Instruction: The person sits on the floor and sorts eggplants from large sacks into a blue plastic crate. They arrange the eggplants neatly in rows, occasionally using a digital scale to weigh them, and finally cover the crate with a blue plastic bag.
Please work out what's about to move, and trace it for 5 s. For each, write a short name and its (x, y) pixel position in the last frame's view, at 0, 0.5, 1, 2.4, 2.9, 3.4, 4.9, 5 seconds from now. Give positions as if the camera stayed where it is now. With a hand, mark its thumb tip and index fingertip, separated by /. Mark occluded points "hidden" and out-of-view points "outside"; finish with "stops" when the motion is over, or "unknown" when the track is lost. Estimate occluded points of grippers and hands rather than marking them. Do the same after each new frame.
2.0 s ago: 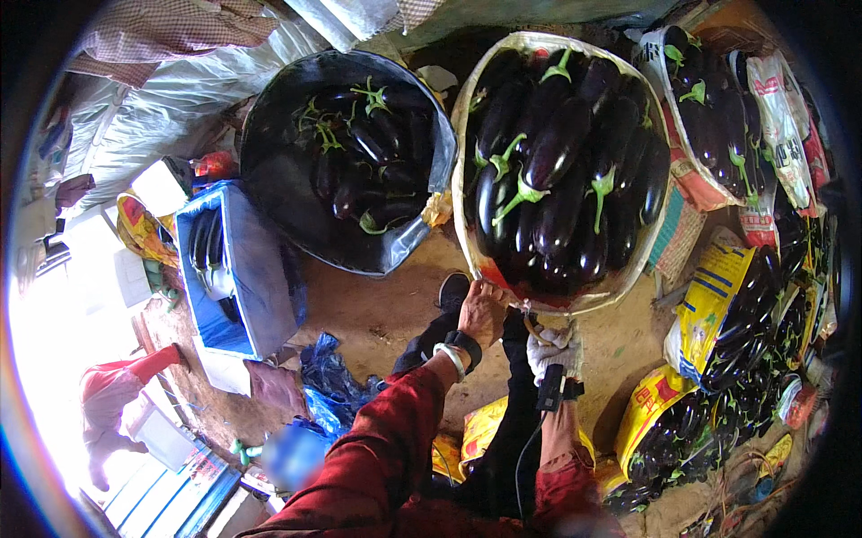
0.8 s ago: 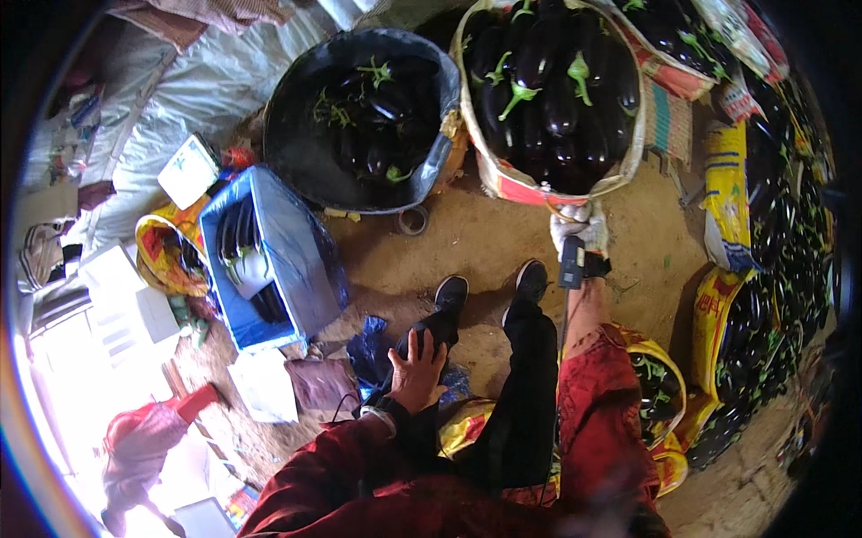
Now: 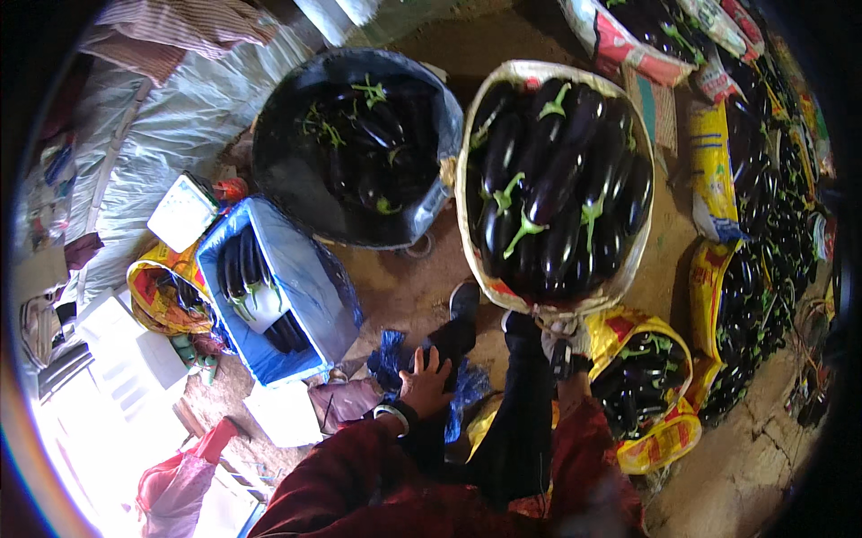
white woven sack of eggplants: (556, 188) (553, 190) (548, 205) (505, 290) (515, 286) (518, 291) (500, 303) (500, 303)
left hand: (453, 400)/(447, 360) (433, 429)/(428, 389) (388, 436)/(395, 395) (365, 469)/(369, 437) outside/(357, 518) (351, 523)/(357, 505) (360, 368)/(365, 363) (359, 368)/(364, 362)
right hand: (572, 314)/(564, 314) (581, 310)/(570, 311) (564, 312)/(554, 312) (479, 403)/(469, 397) (488, 396)/(477, 390) (491, 404)/(483, 398) (500, 321)/(542, 341) (499, 318)/(543, 338)

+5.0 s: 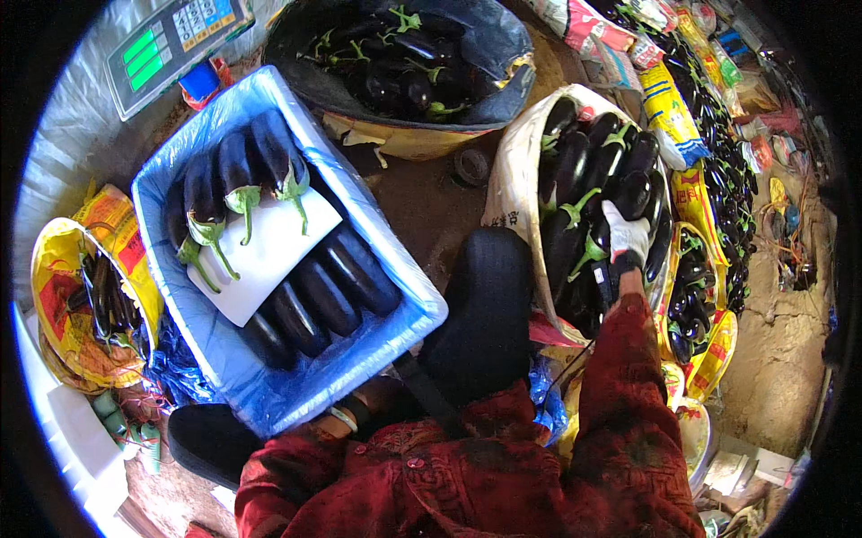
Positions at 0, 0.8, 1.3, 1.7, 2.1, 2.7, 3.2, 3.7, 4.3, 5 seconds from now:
dark purple eggplant: (630, 198) (473, 387) (273, 357) (206, 335) (242, 318) (246, 310) (244, 315) (230, 320) (237, 327) (237, 327)
dark purple eggplant: hidden (630, 215) (627, 223) (625, 229) (513, 339) (270, 280) (279, 285) (267, 295) stops
dark purple eggplant: hidden hidden hidden hidden hidden hidden hidden hidden (600, 173) (492, 195)
left hand: (397, 387)/(401, 378) (389, 294)/(492, 288) (226, 351)/(279, 297) (171, 330)/(180, 301) (232, 297)/(204, 282) (257, 307)/(209, 283) (258, 291)/(209, 260) (285, 289)/(273, 253) (282, 308)/(263, 267) (288, 304)/(269, 262)
right hand: (608, 208)/(645, 225) (585, 248)/(628, 193) (558, 232)/(573, 219) (661, 215)/(627, 189) (575, 266)/(504, 228) (284, 322)/(299, 281) (285, 327)/(308, 291) (289, 308)/(297, 286) (576, 178)/(594, 198) (522, 171)/(475, 172)

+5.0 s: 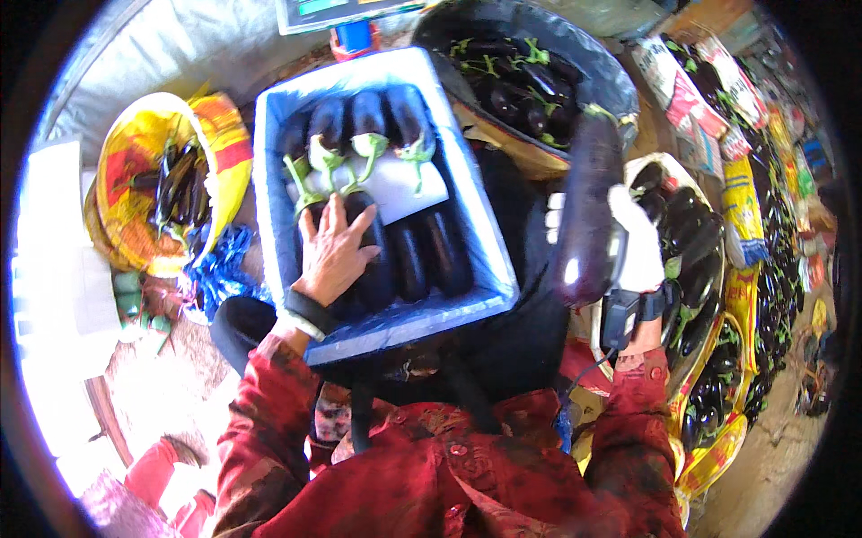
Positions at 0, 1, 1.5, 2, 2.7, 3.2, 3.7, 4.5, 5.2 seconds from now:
dark purple eggplant: (587, 208) (409, 242) (411, 240) (411, 240) (411, 240) (411, 240) (411, 240) (411, 240) hidden
dark purple eggplant: (642, 224) (642, 224) (644, 228) (531, 196) (454, 227) (454, 219) (464, 224) (464, 224) hidden
white paper sheet: (226, 435) (226, 435) (226, 435) (226, 435) (226, 435) (226, 435) (253, 407) (259, 414) (319, 217)
left hand: (370, 251)/(370, 208) (382, 246)/(419, 212) (388, 248)/(419, 219) (400, 252)/(428, 224) (413, 249)/(432, 225) (424, 251)/(435, 228) (234, 348)/(237, 354) (260, 367)/(265, 371) (418, 295)/(404, 300)
right hand: (615, 195)/(577, 189) (428, 244)/(435, 220) (637, 222)/(635, 230) (575, 205)/(568, 155) (437, 192)/(423, 157) (456, 242)/(465, 239) (496, 225)/(510, 234) (495, 239)/(504, 240) (549, 225)/(545, 231)

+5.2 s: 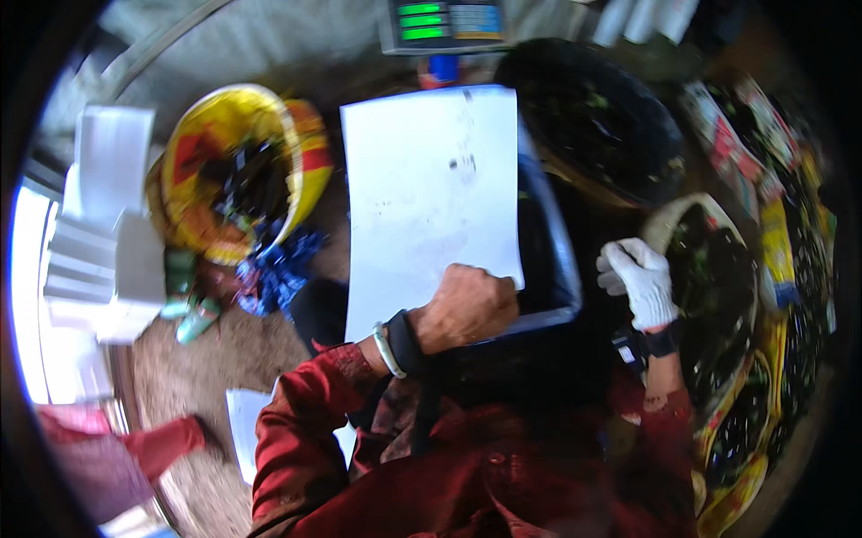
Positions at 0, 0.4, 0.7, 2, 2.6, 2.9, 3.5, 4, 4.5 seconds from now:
white paper sheet: (431, 213) (499, 209) stops
dark purple eggplant: hidden hidden (684, 223) (576, 219) (542, 224) (563, 246) (565, 255) (578, 269) (580, 265)
dark purple eggplant: hidden hidden hidden (742, 306) (744, 315) (706, 271) (677, 272) stops
dark purple eggplant: hidden hidden hidden hidden hidden hidden (706, 354) (728, 344) (705, 269)
left hand: (502, 295)/(488, 299) (514, 229)/(513, 237) (494, 218)/(496, 222) (571, 206)/(577, 225) (520, 208)/(542, 234) (548, 226)/(559, 256) (551, 247)/(559, 267) (579, 251)/(575, 277) (578, 248)/(579, 275)
right hand: (610, 247)/(605, 253) (679, 251)/(681, 259) (669, 221)/(677, 241) (716, 305)/(741, 308) (738, 355)/(722, 332) (720, 303)/(722, 304) (703, 370)/(693, 355) (726, 357)/(714, 341) (656, 375)/(661, 393)

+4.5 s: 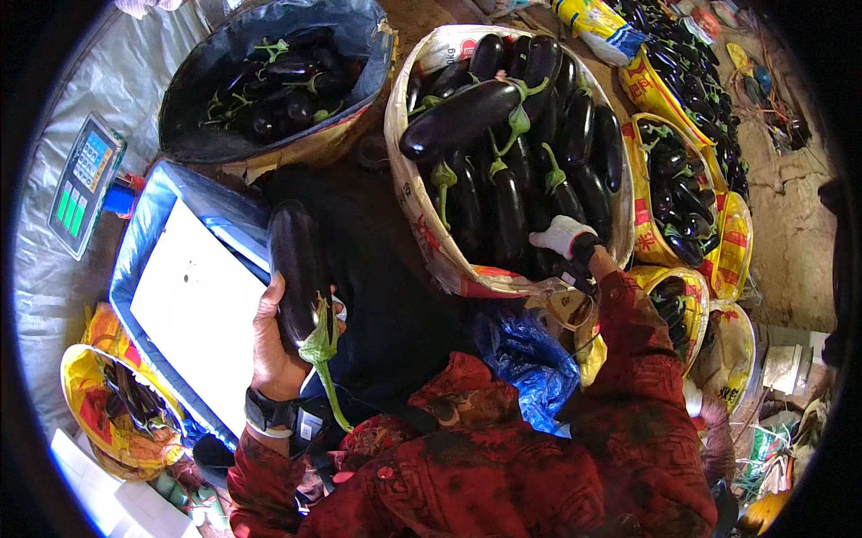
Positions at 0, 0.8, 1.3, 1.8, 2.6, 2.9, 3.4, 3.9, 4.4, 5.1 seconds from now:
dark purple eggplant: (299, 276) (277, 264) (343, 211) (318, 183) (137, 332) (137, 314) (133, 304) (126, 297) stops
dark purple eggplant: (451, 159) (451, 159) (451, 159) (451, 130) (257, 219) (136, 286) (137, 275) stops
dark purple eggplant: (461, 118) (408, 62) outside (482, 215) stops
dark purple eggplant: hidden hidden hidden hidden hidden hidden hidden hidden (545, 78) (253, 147)
left hand: (270, 277)/(316, 276) (250, 277)/(297, 274) (342, 222)/(346, 213) (300, 260)/(316, 203) (151, 385)/(143, 341) (136, 329)/(132, 322) (140, 316)/(133, 310) (152, 286)/(144, 265) (141, 293)/(130, 274) (153, 289)/(152, 276)
right hand: (530, 241)/(556, 246) (406, 59)/(402, 49) outside (409, 124)/(429, 109) (253, 199)/(243, 196) (141, 300)/(147, 279) (152, 311)/(156, 265) (153, 301)/(156, 258) (516, 101)/(550, 111) (309, 158)/(270, 193)

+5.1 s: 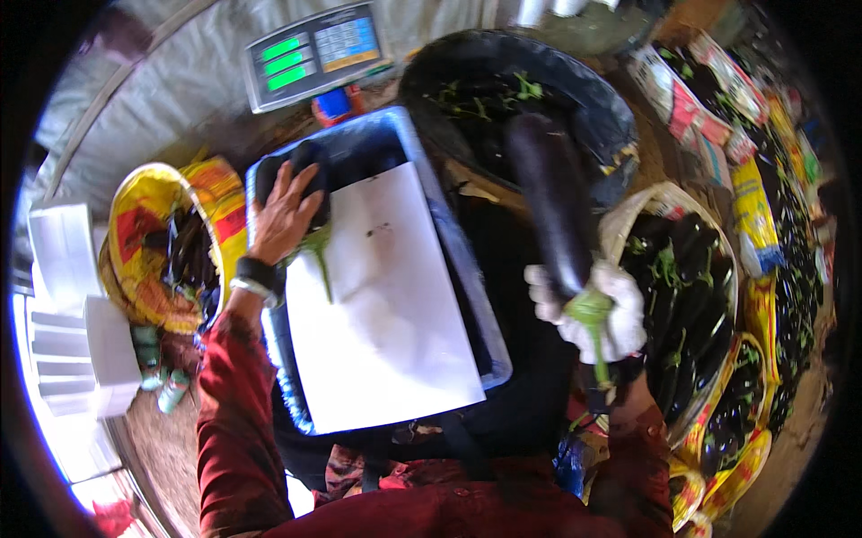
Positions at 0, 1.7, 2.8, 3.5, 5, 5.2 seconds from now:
dark purple eggplant: (552, 204) (350, 169) stops
dark purple eggplant: hidden hidden hidden (693, 285) (384, 152) (369, 137)
left hand: (313, 206)/(317, 192) (336, 200)/(338, 172) (332, 194)/(331, 165) (337, 191)/(336, 162) (372, 192)/(364, 166) (372, 188)/(363, 162)
right hand: (609, 268)/(549, 256) (634, 227)/(636, 244) (648, 294)/(665, 299) (721, 268)/(714, 266) (403, 187)/(411, 122) (390, 183)/(376, 150)

